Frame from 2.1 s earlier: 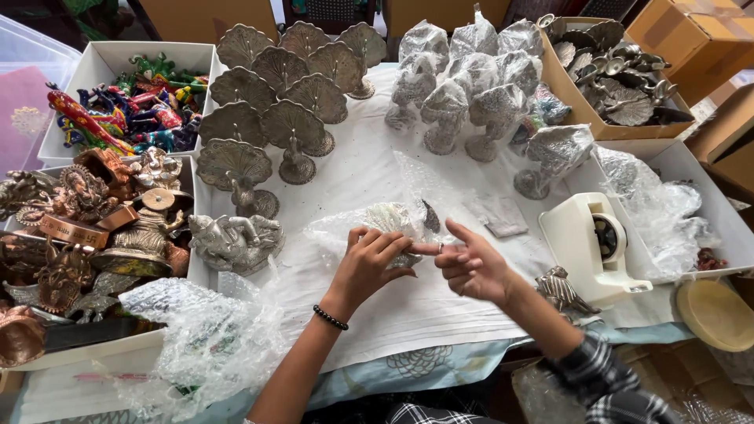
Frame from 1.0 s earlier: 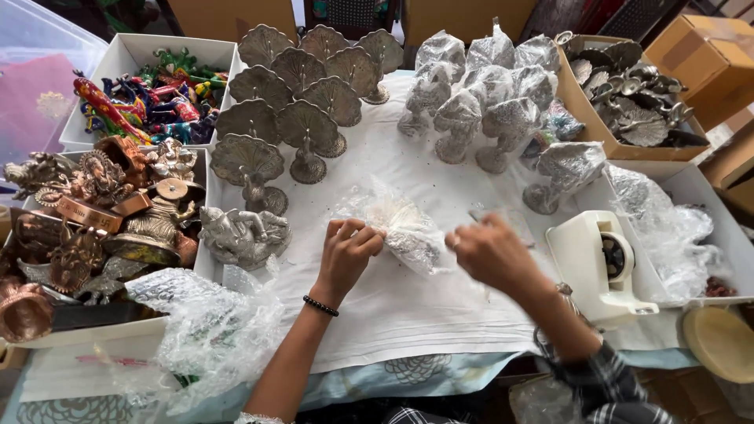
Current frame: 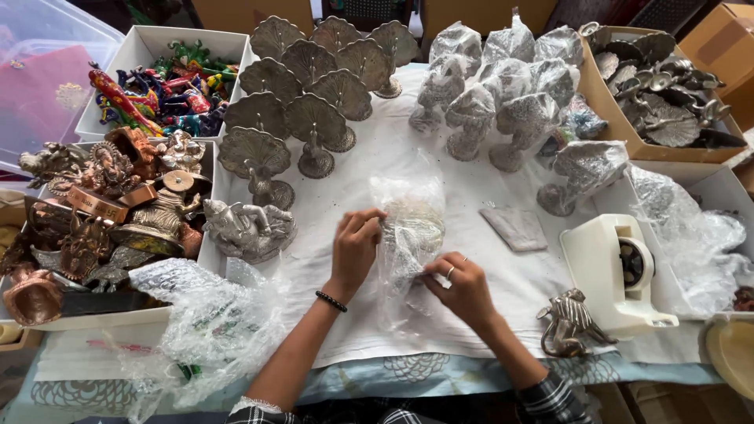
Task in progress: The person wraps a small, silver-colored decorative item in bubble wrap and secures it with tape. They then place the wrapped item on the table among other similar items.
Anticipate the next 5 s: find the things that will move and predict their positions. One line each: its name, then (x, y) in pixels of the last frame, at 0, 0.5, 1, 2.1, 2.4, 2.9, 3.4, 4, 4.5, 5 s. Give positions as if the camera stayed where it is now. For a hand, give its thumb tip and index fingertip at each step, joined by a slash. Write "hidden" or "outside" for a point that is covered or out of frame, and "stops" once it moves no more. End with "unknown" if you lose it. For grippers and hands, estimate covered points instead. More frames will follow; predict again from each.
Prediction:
silver peacock figurine in bubble wrap: (410, 241) (423, 199) (418, 195) (421, 193) (420, 194) (418, 189) (426, 192) (418, 193) (411, 185) (411, 183)
left hand: (375, 228)/(372, 240) (390, 242)/(387, 218) (404, 250)/(414, 242) (407, 233)/(400, 223) (407, 234)/(401, 220) (393, 231)/(395, 215) (400, 237)/(413, 232) (393, 234)/(396, 228) (395, 244)/(402, 235) (400, 240)/(403, 230)
right hand: (423, 277)/(428, 271) (433, 225)/(437, 220) (429, 229)/(429, 223) (437, 246)/(429, 243) (426, 235)/(431, 230) (425, 250)/(423, 242) (427, 242)/(443, 228) (413, 255)/(414, 240) (422, 235)/(423, 231) (425, 232)/(428, 226)

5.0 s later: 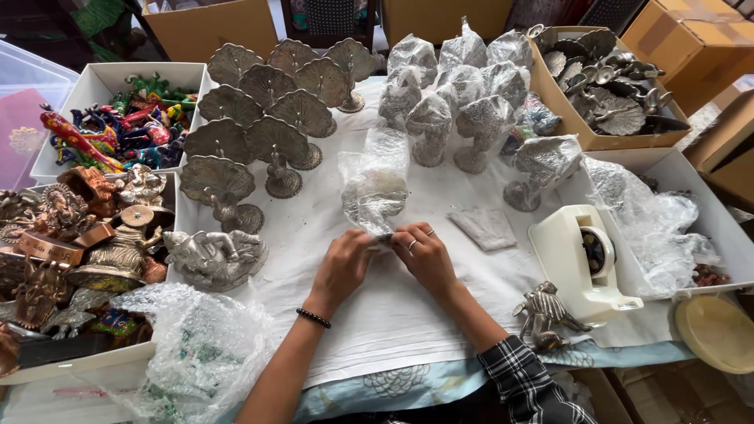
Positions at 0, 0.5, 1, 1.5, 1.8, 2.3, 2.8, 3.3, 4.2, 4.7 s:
silver peacock figurine in bubble wrap: (376, 198) (381, 196) (380, 202) (383, 204) (380, 198) (387, 200) (387, 198) (370, 192) (358, 197) (373, 194)
left hand: (371, 254)/(373, 244) (370, 245)/(369, 232) (373, 253)/(374, 241) (373, 250)/(367, 244) (368, 251)/(367, 235) (377, 251)/(382, 233) (375, 250)/(380, 230) (372, 246)/(371, 230) (376, 241)/(375, 217) (383, 247)/(385, 235)
right hand: (395, 244)/(397, 238) (394, 244)/(401, 235) (395, 249)/(406, 237) (398, 251)/(404, 240) (404, 251)/(402, 234) (634, 287)/(633, 282) (645, 308)/(651, 289) (611, 293)/(629, 298) (376, 234)/(380, 196) (398, 223)/(407, 183)

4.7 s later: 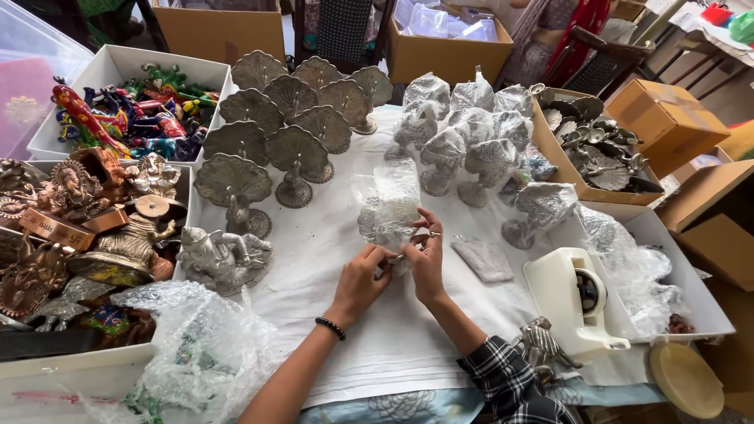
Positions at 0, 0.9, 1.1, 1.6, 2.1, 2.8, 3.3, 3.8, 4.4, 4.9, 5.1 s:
silver peacock figurine in bubble wrap: (390, 216) (403, 216) (408, 225) (411, 227) (417, 228) (417, 228) (417, 228) (420, 225) (416, 221) (418, 223) (424, 218)
left hand: (390, 270)/(393, 258) (385, 270)/(396, 264) (383, 273)/(390, 271) (388, 219)/(379, 209) (332, 161)/(336, 151) (335, 102)/(340, 104) (409, 216)/(393, 194) (408, 199)/(402, 190) (405, 203)/(381, 150) (410, 245)/(392, 212) (410, 235)/(393, 203)
right hand: (406, 247)/(418, 209) (429, 231)/(427, 220) (426, 240)/(424, 228) (447, 207)/(454, 178) (426, 217)/(426, 194) (321, 335)/(305, 331) (434, 185)/(429, 173) (433, 198)/(437, 187) (432, 178)/(442, 173) (435, 183)/(445, 177) (452, 209)/(481, 169)

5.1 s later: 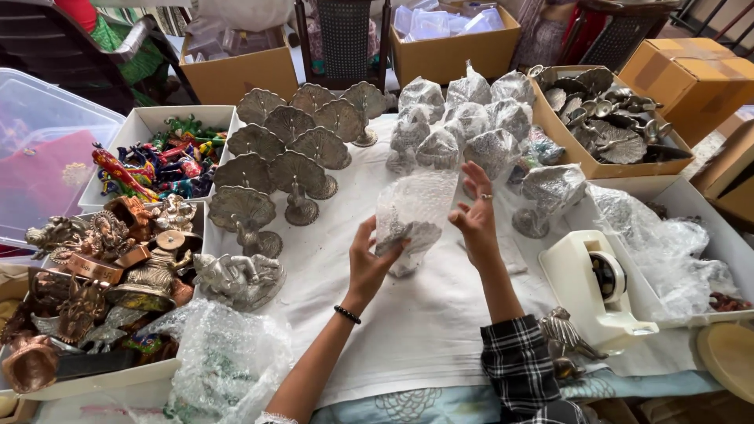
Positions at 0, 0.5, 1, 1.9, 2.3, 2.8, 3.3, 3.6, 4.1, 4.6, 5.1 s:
silver peacock figurine in bubble wrap: (410, 226) (412, 225) (410, 233) (413, 234) (424, 233) (409, 249) stops
left hand: (406, 244)/(387, 216) (406, 239)/(381, 231) (415, 230)/(380, 200) (415, 236)/(417, 234) (420, 263)/(432, 259) (414, 209)/(416, 208) (414, 262)/(410, 236) (406, 249)/(409, 243) (399, 278)/(406, 263) (403, 256)/(405, 248) (403, 251)/(411, 238)
right hand: (445, 213)/(468, 169) (424, 234)/(429, 212) (421, 233)/(428, 213) (420, 239)/(458, 193) (427, 242)/(435, 227) (417, 240)/(433, 235) (418, 239)/(424, 234) (418, 253)/(422, 248) (416, 257)/(418, 258) (414, 266)/(412, 255) (415, 272)/(420, 257)

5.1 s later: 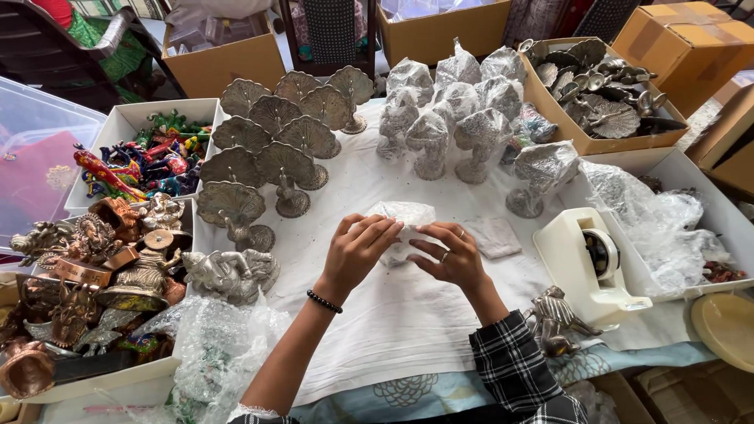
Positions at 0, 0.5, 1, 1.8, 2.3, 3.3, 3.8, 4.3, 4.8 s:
left hand: (393, 236)/(400, 223) (395, 235)/(398, 225) (389, 241)/(399, 232) (397, 231)/(403, 226) (391, 248)/(400, 240) (398, 241)/(398, 232) (393, 241)/(397, 229) (382, 226)/(386, 220) (389, 245)/(389, 229)
right hand: (407, 257)/(411, 242) (411, 234)/(412, 227) (414, 234)/(411, 228) (461, 244)/(458, 227) (639, 299)/(627, 304) (438, 285)/(432, 282) (409, 242)/(406, 251) (430, 271)/(438, 264) (423, 244)/(425, 223)

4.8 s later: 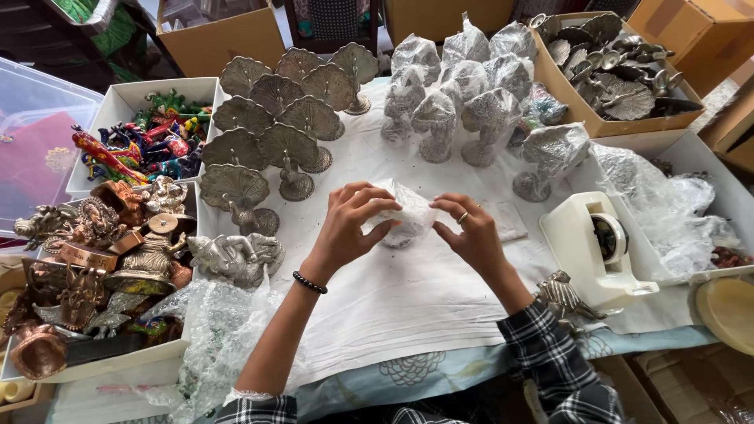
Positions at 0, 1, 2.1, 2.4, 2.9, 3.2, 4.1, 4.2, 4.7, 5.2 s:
left hand: (396, 226)/(397, 209) (413, 221)/(421, 206) (428, 229)/(438, 196) (420, 228)/(437, 200) (406, 238)/(423, 226) (412, 227)/(419, 223) (411, 232)/(415, 225) (411, 228)/(415, 219) (420, 225)/(428, 213) (415, 221)/(426, 212)
right hand: (431, 225)/(434, 204) (426, 227)/(430, 211) (435, 222)/(437, 208) (433, 229)/(433, 221) (416, 243)/(415, 234) (492, 242)/(485, 227) (671, 299)/(657, 301) (649, 305)/(640, 304) (466, 241)/(460, 245) (427, 226)/(420, 232)

